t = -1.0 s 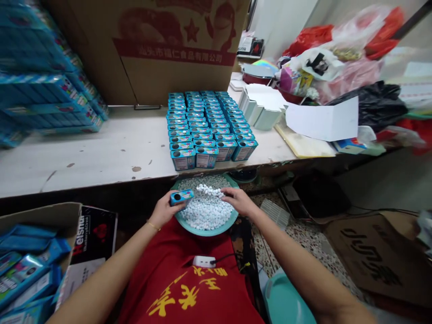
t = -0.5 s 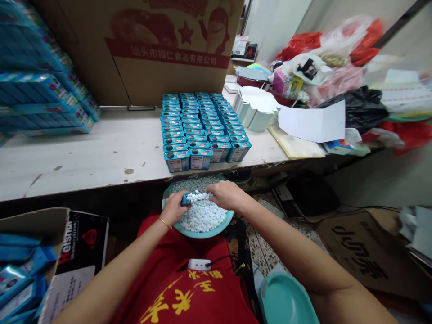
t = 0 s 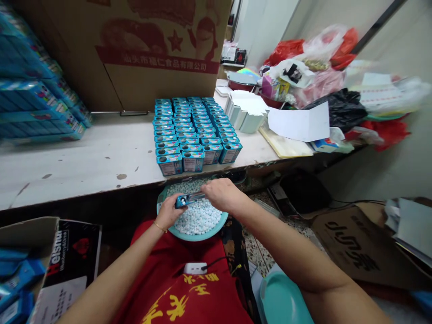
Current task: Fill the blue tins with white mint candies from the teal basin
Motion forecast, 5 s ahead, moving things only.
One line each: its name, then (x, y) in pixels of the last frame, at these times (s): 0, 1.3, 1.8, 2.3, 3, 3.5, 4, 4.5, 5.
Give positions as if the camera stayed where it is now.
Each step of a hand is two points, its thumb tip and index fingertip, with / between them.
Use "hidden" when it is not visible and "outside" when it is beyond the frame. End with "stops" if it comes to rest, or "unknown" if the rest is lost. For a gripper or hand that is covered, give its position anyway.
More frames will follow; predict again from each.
blue candy tin: (184, 202) (181, 204) (181, 204) (179, 202) (176, 200) (188, 201) (178, 206) (168, 204) (182, 204)
narrow metal scoop: (196, 195) (194, 202) (199, 205) (199, 204) (199, 194) (194, 199) (202, 208) (199, 198) (190, 201)
right hand: (207, 195)/(205, 193) (202, 203)/(199, 199) (210, 207)/(207, 205) (204, 210)/(201, 208) (209, 200)/(205, 193) (200, 198)/(198, 194) (209, 212)/(206, 209) (207, 204)/(204, 199) (199, 201)/(198, 200)

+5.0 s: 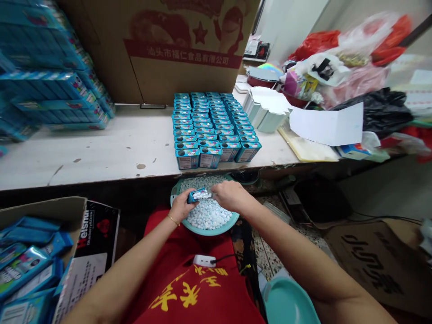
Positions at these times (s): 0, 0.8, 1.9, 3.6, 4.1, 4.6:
blue candy tin: (196, 196) (195, 199) (195, 198) (148, 148) stops
blue candy tin: hidden hidden hidden hidden (64, 304) (89, 238)
narrow metal scoop: (206, 194) (212, 203) (205, 197) hidden (214, 210) (215, 213)
left hand: (197, 202)/(196, 191) (198, 197)/(195, 192) (196, 204)/(196, 193) (116, 170)/(103, 160) (90, 258)/(84, 255) (86, 235)/(82, 223)
right hand: (216, 195)/(214, 194) (218, 205)/(214, 203) (215, 197)/(213, 195) unknown

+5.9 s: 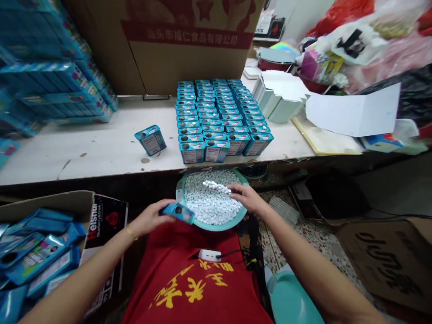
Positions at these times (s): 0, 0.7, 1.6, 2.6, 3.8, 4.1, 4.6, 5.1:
blue candy tin: (179, 213) (201, 193) (190, 186) (198, 192) (196, 190) (194, 191) (200, 193) (190, 188)
narrow metal scoop: (219, 187) (213, 191) (217, 192) (228, 198) (208, 188) (215, 187) (217, 200) (221, 189)
left hand: (174, 218)/(177, 204) (202, 198)/(199, 188) (189, 192)/(185, 183) (197, 193)/(193, 185) (196, 196)/(195, 185) (196, 196)/(194, 186) (201, 194)/(197, 187) (189, 194)/(185, 185)
right hand: (230, 196)/(225, 189) (221, 190)/(222, 189) (226, 197)/(223, 191) (236, 200)/(232, 197) (219, 190)/(218, 189) (227, 190)/(224, 188) (219, 202)/(216, 200) (229, 198)/(224, 193)

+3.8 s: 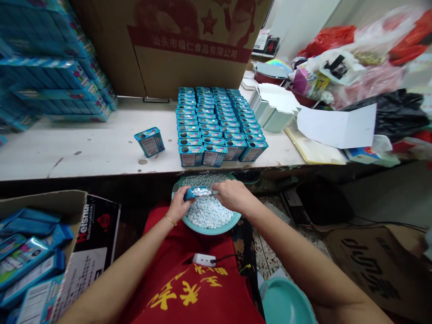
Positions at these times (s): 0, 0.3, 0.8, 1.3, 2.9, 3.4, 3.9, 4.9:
blue candy tin: (194, 193) (191, 194) (197, 197) (187, 192) (158, 153) (155, 150) stops
blue candy tin: hidden hidden hidden hidden hidden (35, 323) (7, 281) (179, 199)
narrow metal scoop: (207, 192) (213, 190) (213, 204) (218, 194) hidden hidden (224, 210) (210, 196)
left hand: (193, 199)/(193, 189) (194, 199)/(191, 189) (198, 197)/(194, 191) (187, 197)/(183, 188) (141, 167)/(128, 158) (51, 304)/(50, 289) outside (184, 205)/(178, 196)
right hand: (217, 194)/(216, 193) (225, 194)/(222, 192) (215, 206)/(213, 204) (226, 202)/(221, 197) unknown

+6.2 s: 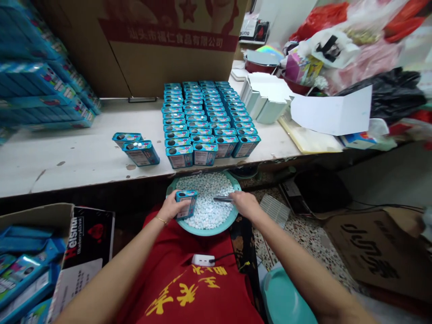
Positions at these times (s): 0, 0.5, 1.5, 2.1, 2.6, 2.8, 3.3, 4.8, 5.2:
blue candy tin: (186, 203) (178, 199) (185, 197) (176, 197) (191, 200) (191, 200) (185, 199) (184, 198) (194, 196)
narrow metal scoop: (223, 199) (208, 196) (220, 197) (209, 197) (204, 199) (200, 198) (218, 202) (212, 187) (216, 190)
left hand: (191, 200)/(185, 194) (183, 201)/(178, 192) (189, 202)/(185, 192) (181, 201)/(176, 191) (192, 205)/(191, 193) (192, 205)/(192, 193) (189, 199)/(184, 190) (189, 204)/(184, 194) (197, 202)/(193, 191)
right hand: (230, 202)/(227, 200) (214, 202)/(211, 196) (231, 200)/(228, 198) (216, 203)/(213, 198) (213, 201)/(210, 197) (208, 198)/(209, 197) (225, 204)/(223, 202) (226, 193)/(222, 187) (229, 197)/(225, 191)

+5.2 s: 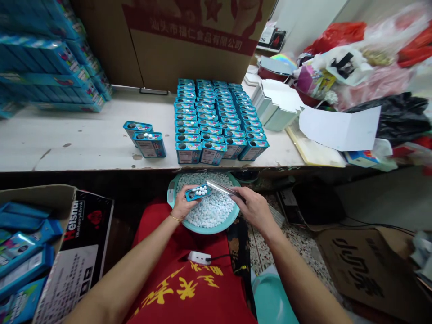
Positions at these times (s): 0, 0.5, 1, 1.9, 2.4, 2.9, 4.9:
blue candy tin: (197, 193) (194, 194) (193, 194) (191, 196) (192, 196) (165, 174) (160, 133)
narrow metal scoop: (221, 189) (212, 194) (219, 196) (206, 201) (208, 202) (223, 207) (215, 206)
left hand: (200, 199)/(197, 188) (198, 199)/(196, 189) (190, 202)/(191, 193) (188, 201)/(191, 192) (189, 203)/(193, 194) (164, 180)/(160, 169) outside
right hand: (234, 197)/(230, 191) (222, 203)/(218, 197) (230, 205)/(227, 200) (217, 206)/(213, 200) (222, 210)/(217, 204) (230, 212)/(227, 208) (223, 215)/(225, 210)

